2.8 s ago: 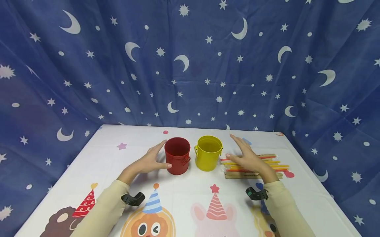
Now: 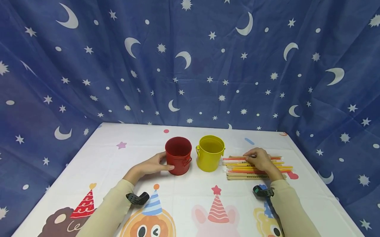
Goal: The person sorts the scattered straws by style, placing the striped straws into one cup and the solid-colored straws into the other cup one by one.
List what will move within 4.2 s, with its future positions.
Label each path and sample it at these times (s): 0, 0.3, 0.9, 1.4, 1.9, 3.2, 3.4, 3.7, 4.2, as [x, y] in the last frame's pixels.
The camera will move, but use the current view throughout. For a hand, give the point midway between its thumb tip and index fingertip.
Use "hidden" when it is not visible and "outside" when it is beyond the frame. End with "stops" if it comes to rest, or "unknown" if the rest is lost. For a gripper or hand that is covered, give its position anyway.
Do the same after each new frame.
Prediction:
brown paper-wrapped straw: [255, 157] [256, 150] [255, 135] [257, 121] [255, 122] [205, 142] [204, 144] [202, 145] [192, 150]
right hand: [244, 157] [247, 149] [253, 134] [257, 120] [259, 119] [213, 139] [210, 140] [207, 143] [204, 142]

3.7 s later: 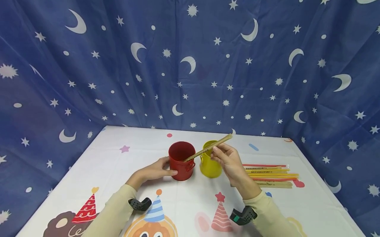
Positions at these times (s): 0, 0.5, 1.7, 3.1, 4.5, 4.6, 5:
brown paper-wrapped straw: [206, 149] [196, 154] stops
right hand: [211, 147] [209, 147] [240, 139] [252, 154] [250, 167] stops

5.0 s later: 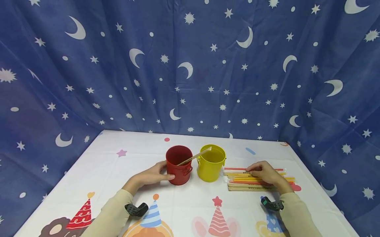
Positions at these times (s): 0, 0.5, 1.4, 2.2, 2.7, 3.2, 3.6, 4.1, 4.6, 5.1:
brown paper-wrapped straw: [253, 172] [253, 172] [253, 172] [255, 168] [255, 157] [260, 147] [262, 145] [262, 142] [252, 136] [222, 133]
right hand: [247, 172] [248, 172] [247, 172] [249, 166] [252, 157] [259, 149] [259, 147] [255, 145] [243, 142] [214, 140]

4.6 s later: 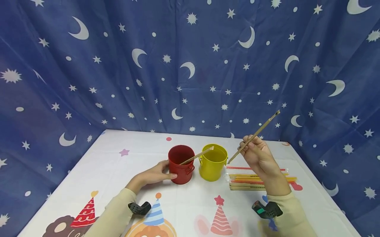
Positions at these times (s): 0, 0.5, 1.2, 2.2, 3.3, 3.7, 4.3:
brown paper-wrapped straw: [254, 136] [224, 133] [214, 136] [205, 141] [196, 152] stops
right hand: [245, 142] [216, 140] [210, 139] [204, 141] [205, 139] [212, 136] [229, 140]

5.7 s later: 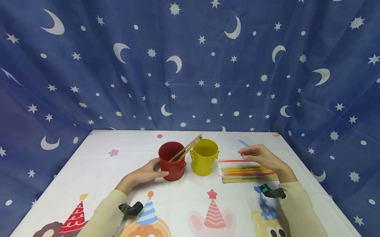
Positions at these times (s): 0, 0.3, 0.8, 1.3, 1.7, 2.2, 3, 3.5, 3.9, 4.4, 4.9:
brown paper-wrapped straw: [248, 170] [248, 170] [248, 170] [248, 170] [248, 170] [248, 170] [247, 170] [247, 170] [247, 164] [248, 155] [246, 149]
right hand: [240, 156] [241, 158] [238, 165] [239, 169] [239, 169] [239, 170] [238, 171] [237, 169] [237, 163] [239, 153] [242, 144]

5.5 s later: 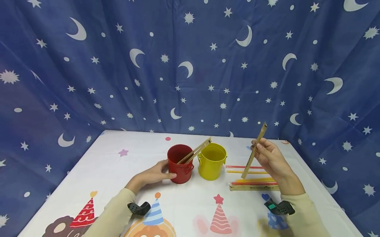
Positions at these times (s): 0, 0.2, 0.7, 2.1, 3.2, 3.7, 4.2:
brown paper-wrapped straw: [254, 151] [253, 149] [238, 138] [205, 140] [195, 149] stops
right hand: [253, 144] [254, 143] [239, 134] [212, 133] [206, 140] [221, 142] [232, 161]

